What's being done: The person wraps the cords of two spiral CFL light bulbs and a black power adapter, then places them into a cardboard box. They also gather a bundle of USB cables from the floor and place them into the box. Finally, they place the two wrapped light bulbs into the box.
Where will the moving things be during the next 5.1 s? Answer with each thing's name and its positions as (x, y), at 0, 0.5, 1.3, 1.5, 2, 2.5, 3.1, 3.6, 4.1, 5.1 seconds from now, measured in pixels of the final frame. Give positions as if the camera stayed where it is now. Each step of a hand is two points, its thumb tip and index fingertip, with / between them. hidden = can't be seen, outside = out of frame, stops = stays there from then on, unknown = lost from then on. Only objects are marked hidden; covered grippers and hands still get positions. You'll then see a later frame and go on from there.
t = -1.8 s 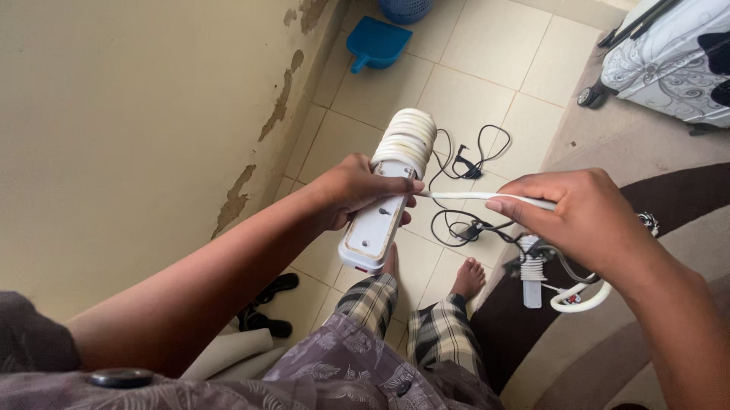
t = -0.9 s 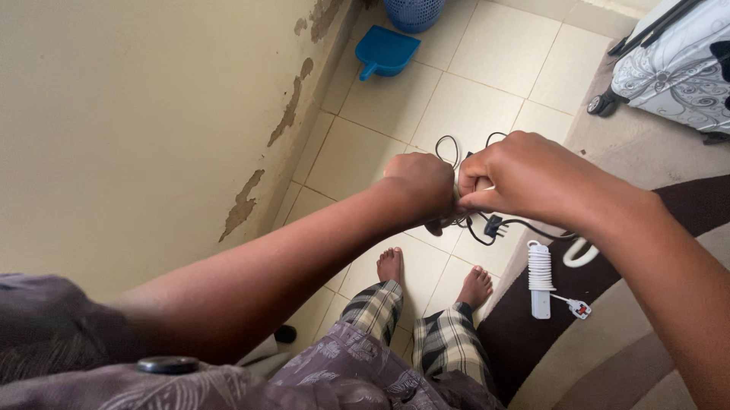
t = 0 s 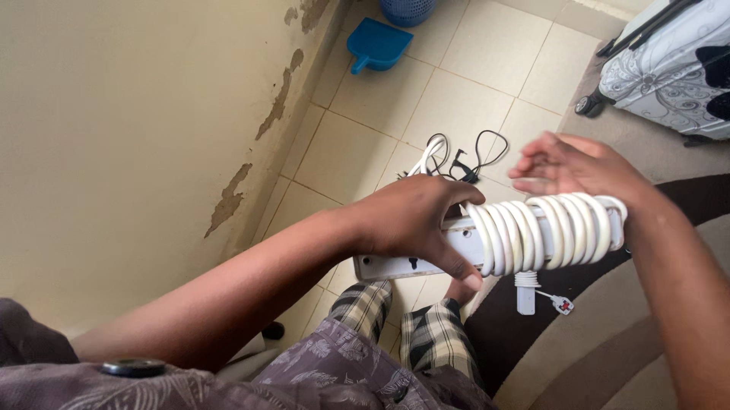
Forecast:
white power strip with coiled cord: (493, 237) (457, 153) (389, 111) (362, 110) (349, 59) (374, 70) (388, 160) (374, 35) (374, 78) (500, 240)
left hand: (465, 292)/(476, 202) (462, 186)/(455, 173) (393, 111)/(406, 122) (363, 95)/(378, 111) (348, 32)/(375, 63) (364, 39)/(403, 69) (390, 178)/(380, 173) outside/(402, 11) (384, 112)/(343, 85) (443, 253)/(491, 137)
right hand: (546, 139)/(530, 155) (437, 223)/(445, 209) (494, 187)/(487, 175) (439, 243)/(437, 234) (481, 242)/(494, 246) (428, 203)/(447, 174) (513, 157)/(514, 162) (439, 153)/(405, 163) (477, 167)/(474, 161) (482, 154)/(479, 160)

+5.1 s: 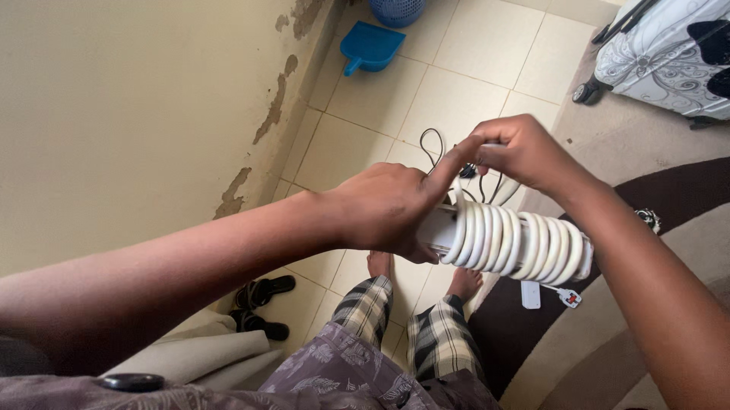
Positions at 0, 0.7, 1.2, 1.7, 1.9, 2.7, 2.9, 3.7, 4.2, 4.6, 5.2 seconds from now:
white power strip with coiled cord: (485, 237) (371, 103) (372, 167) (417, 252) (422, 245) (494, 262) (502, 158) (418, 155) (457, 193) (438, 249) (497, 251)
black power adapter with cable: (430, 207) (430, 207) (430, 207) (430, 207) (430, 207) hidden hidden (459, 234) (443, 227) hidden hidden
left hand: (426, 254)/(466, 134) (388, 118)/(391, 125) (369, 200)/(360, 160) (367, 272)/(374, 252) (374, 262)/(381, 240) (407, 284)/(441, 227) (443, 221)/(438, 120) (414, 196)/(379, 148) (424, 230)/(424, 179) (393, 257)/(432, 200) (434, 283)/(454, 194)
right hand: (463, 151)/(462, 157) (506, 205)/(502, 219) (480, 211)/(489, 206) (452, 230)/(463, 218) (441, 214)/(454, 201) (454, 198)/(452, 201) (454, 213)/(452, 206) (451, 199)/(468, 207) (464, 178)/(495, 162) (445, 217)/(466, 190) (473, 179)/(438, 195)

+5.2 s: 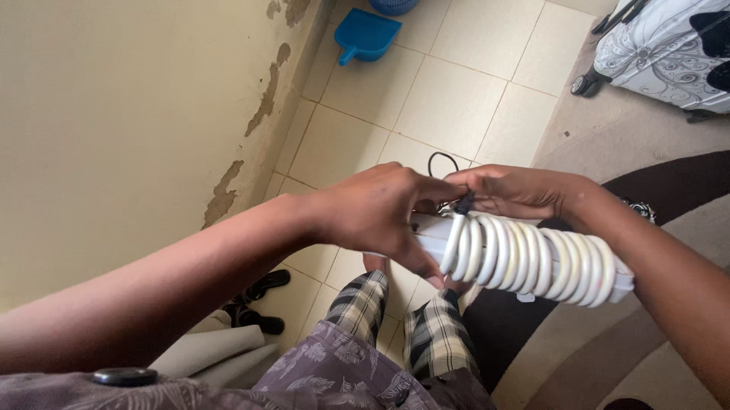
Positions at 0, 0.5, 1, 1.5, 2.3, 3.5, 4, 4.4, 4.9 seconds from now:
white power strip with coiled cord: (496, 253) (544, 159) (447, 79) (280, 16) (342, 48) outside (337, 2) (335, 9) (312, 4)
black power adapter with cable: hidden hidden (447, 162) (456, 181) (410, 146) (433, 168) (439, 174) (439, 175) (430, 163)
left hand: (431, 287)/(452, 194) (474, 235)/(480, 159) (444, 115)/(441, 114) outside/(303, 15) (348, 55)/(352, 66) outside outside outside outside
right hand: (472, 177)/(436, 193) (448, 210)/(453, 196) (457, 172)/(450, 177) (560, 164)/(555, 171) (694, 108)/(657, 137) (471, 219)/(478, 224) (437, 198)/(440, 203) (436, 201)/(441, 214) (410, 186)/(408, 195)

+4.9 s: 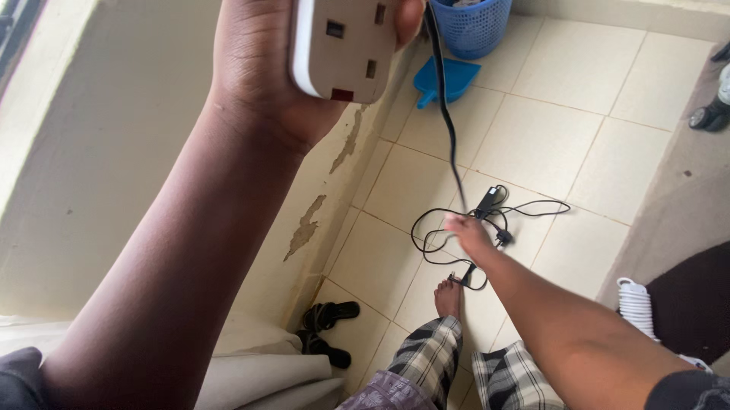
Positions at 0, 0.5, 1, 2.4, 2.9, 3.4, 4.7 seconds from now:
white power strip with coiled cord: (346, 40) (375, 51) (327, 32) hidden hidden hidden hidden
left hand: outside (367, 40)/(386, 52) outside/(337, 7) unknown
right hand: (453, 215)/(451, 223) (541, 81)/(534, 115) (646, 67)/(635, 101) unknown

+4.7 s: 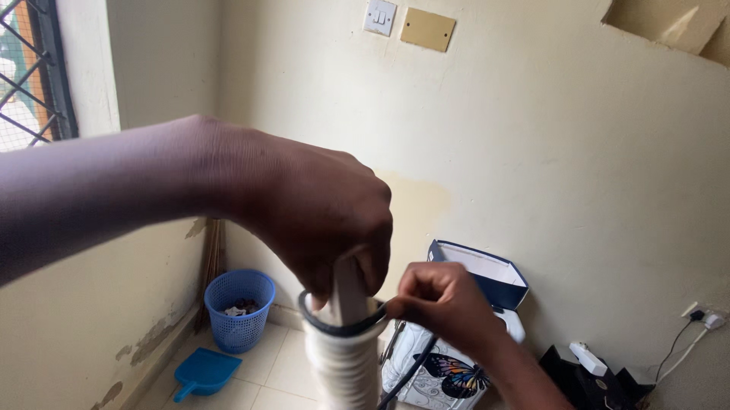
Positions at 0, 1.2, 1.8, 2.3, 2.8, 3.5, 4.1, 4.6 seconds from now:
white power strip with coiled cord: (346, 330) (331, 199) (457, 252) (344, 138) (390, 301) (341, 287) (449, 186) (398, 122)
left hand: (329, 300)/(359, 293) (305, 206)/(302, 185) (343, 215)/(360, 177) (301, 118)/(293, 127) (365, 284)/(376, 265) (351, 252)/(351, 233) (356, 154)/(358, 167) (323, 130)/(339, 156)
right hand: (394, 304)/(412, 309) (444, 249)/(445, 250) (420, 172)/(420, 194) (405, 302)/(417, 330) (428, 269)/(430, 253) (437, 264)/(433, 257) (381, 261)/(380, 242) (400, 337)/(388, 327)

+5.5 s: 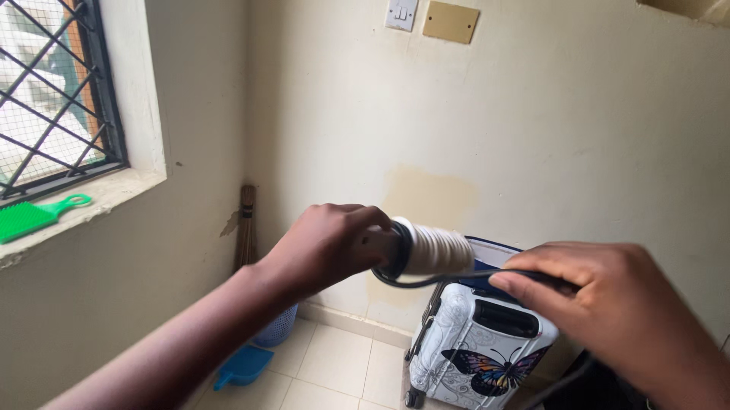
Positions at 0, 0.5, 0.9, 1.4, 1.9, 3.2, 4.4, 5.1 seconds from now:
white power strip with coiled cord: (416, 251) (486, 337) (562, 236) (348, 186) (438, 317) (437, 240) (464, 243) (389, 230)
left hand: (382, 257)/(387, 228) (432, 316)/(456, 280) (445, 177)/(442, 167) (319, 167)/(296, 156) (396, 261)/(384, 246) (380, 306)/(418, 262) (417, 250)/(375, 210) (409, 216)/(389, 210)
right hand: (501, 290)/(516, 287) (517, 226)/(535, 223) (493, 237)/(478, 253) (389, 319)/(392, 329) (438, 228)/(446, 234) (435, 244)/(405, 281) (458, 286)/(454, 286) (405, 300)/(452, 248)

